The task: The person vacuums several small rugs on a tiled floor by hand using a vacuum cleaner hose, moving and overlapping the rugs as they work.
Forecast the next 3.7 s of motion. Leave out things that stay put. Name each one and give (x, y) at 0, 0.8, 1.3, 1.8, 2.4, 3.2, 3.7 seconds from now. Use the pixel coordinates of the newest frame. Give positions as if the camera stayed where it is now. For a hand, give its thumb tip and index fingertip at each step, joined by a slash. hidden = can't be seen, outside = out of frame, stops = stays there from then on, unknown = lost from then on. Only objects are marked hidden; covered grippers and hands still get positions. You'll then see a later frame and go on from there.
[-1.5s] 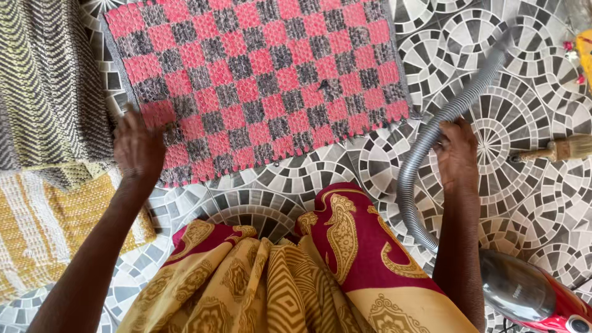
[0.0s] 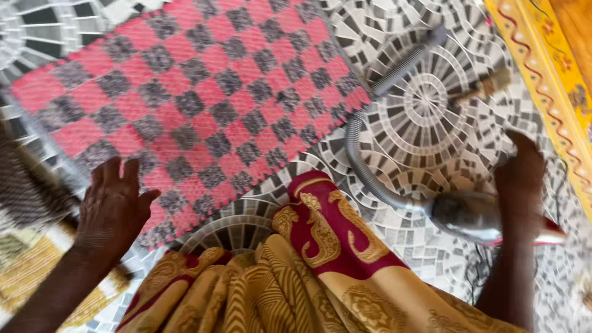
red and grey handheld vacuum cleaner: (483, 219) (494, 223) (470, 210) (473, 182) (498, 163) (486, 155) (467, 149)
grey ribbed vacuum hose: (354, 125) (342, 138) (318, 152) (311, 145) (303, 136) (296, 135) (302, 141)
left hand: (153, 194)/(127, 158) (382, 91)/(377, 84) (365, 61)/(365, 59) unknown
right hand: (500, 164)/(505, 137) (539, 240)/(542, 232) (525, 227)/(528, 218) (525, 195)/(529, 190) (550, 166)/(554, 163) (531, 179)/(533, 135) (323, 75)/(331, 22)

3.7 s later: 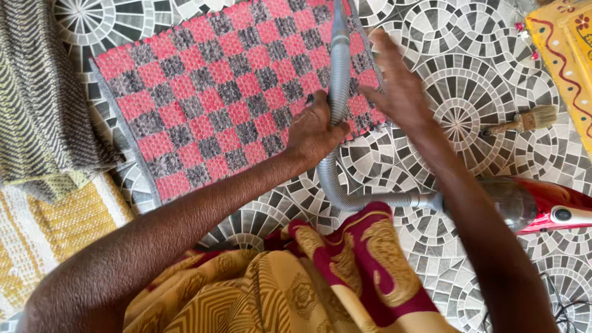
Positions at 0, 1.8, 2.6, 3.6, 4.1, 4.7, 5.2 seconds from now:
red and grey handheld vacuum cleaner: (520, 204) (520, 204) (520, 204) (520, 204) (497, 177) (504, 211) (503, 247)
grey ribbed vacuum hose: (328, 153) (342, 129) (361, 102) (295, 145) (312, 119) (336, 104) (368, 103)
left hand: (346, 125)/(325, 108) (346, 31)/(363, 7) (323, 30)/(317, 7) (345, 58)/(335, 29) (294, 28)/(305, 2) (303, 56)/(290, 34) (318, 59)/(301, 46)
right hand: (361, 91)/(377, 39) (410, 57)/(411, 30) (388, 148)/(393, 132) (340, 53)/(333, 21) (526, 198)/(523, 168) (555, 235)/(561, 225) (543, 277)/(554, 274)

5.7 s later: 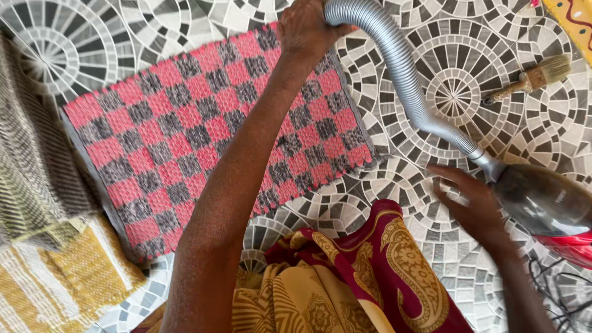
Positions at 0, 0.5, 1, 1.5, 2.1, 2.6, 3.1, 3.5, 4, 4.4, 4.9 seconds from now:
grey ribbed vacuum hose: (402, 68) (401, 71) (418, 51) (421, 47) (427, 36) (426, 49) (428, 61) (428, 73) (428, 81) (431, 83) (419, 116)
right hand: (437, 190)/(436, 169) (328, 49)/(332, 37) (325, 35)/(336, 17) (334, 35)/(344, 23) (340, 35)/(342, 26) (338, 46)/(351, 34) (350, 62)/(359, 53) (351, 80)/(356, 70) (359, 88)/(367, 76) (346, 92)/(362, 77) (346, 100)/(348, 88)

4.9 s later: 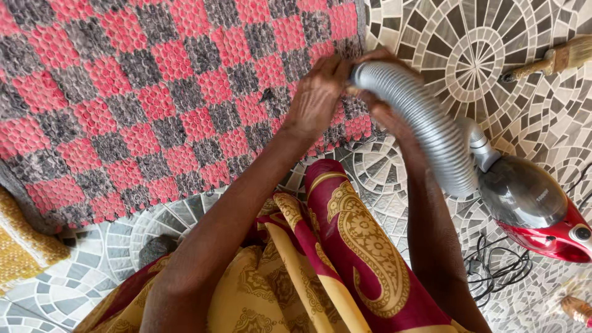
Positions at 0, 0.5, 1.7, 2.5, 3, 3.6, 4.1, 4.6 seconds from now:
grey ribbed vacuum hose: (421, 113) (461, 72) (468, 109) outside outside outside outside outside
left hand: (328, 70)/(346, 57) (336, 59)/(353, 45) (342, 89)/(355, 76) outside outside outside outside outside
right hand: (350, 73)/(356, 57) (358, 71)/(369, 59) (355, 105)/(366, 85) outside outside outside outside outside

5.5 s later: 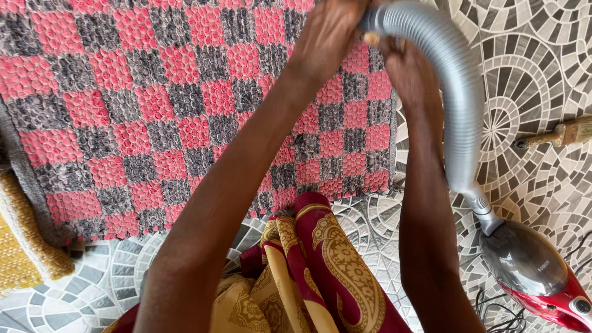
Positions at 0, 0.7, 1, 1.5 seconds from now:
grey ribbed vacuum hose: (460, 79) (457, 85) (465, 80) (473, 97)
right hand: (373, 30)/(391, 39) (363, 63)/(382, 70) (363, 63)/(375, 57) (365, 75)/(375, 61)

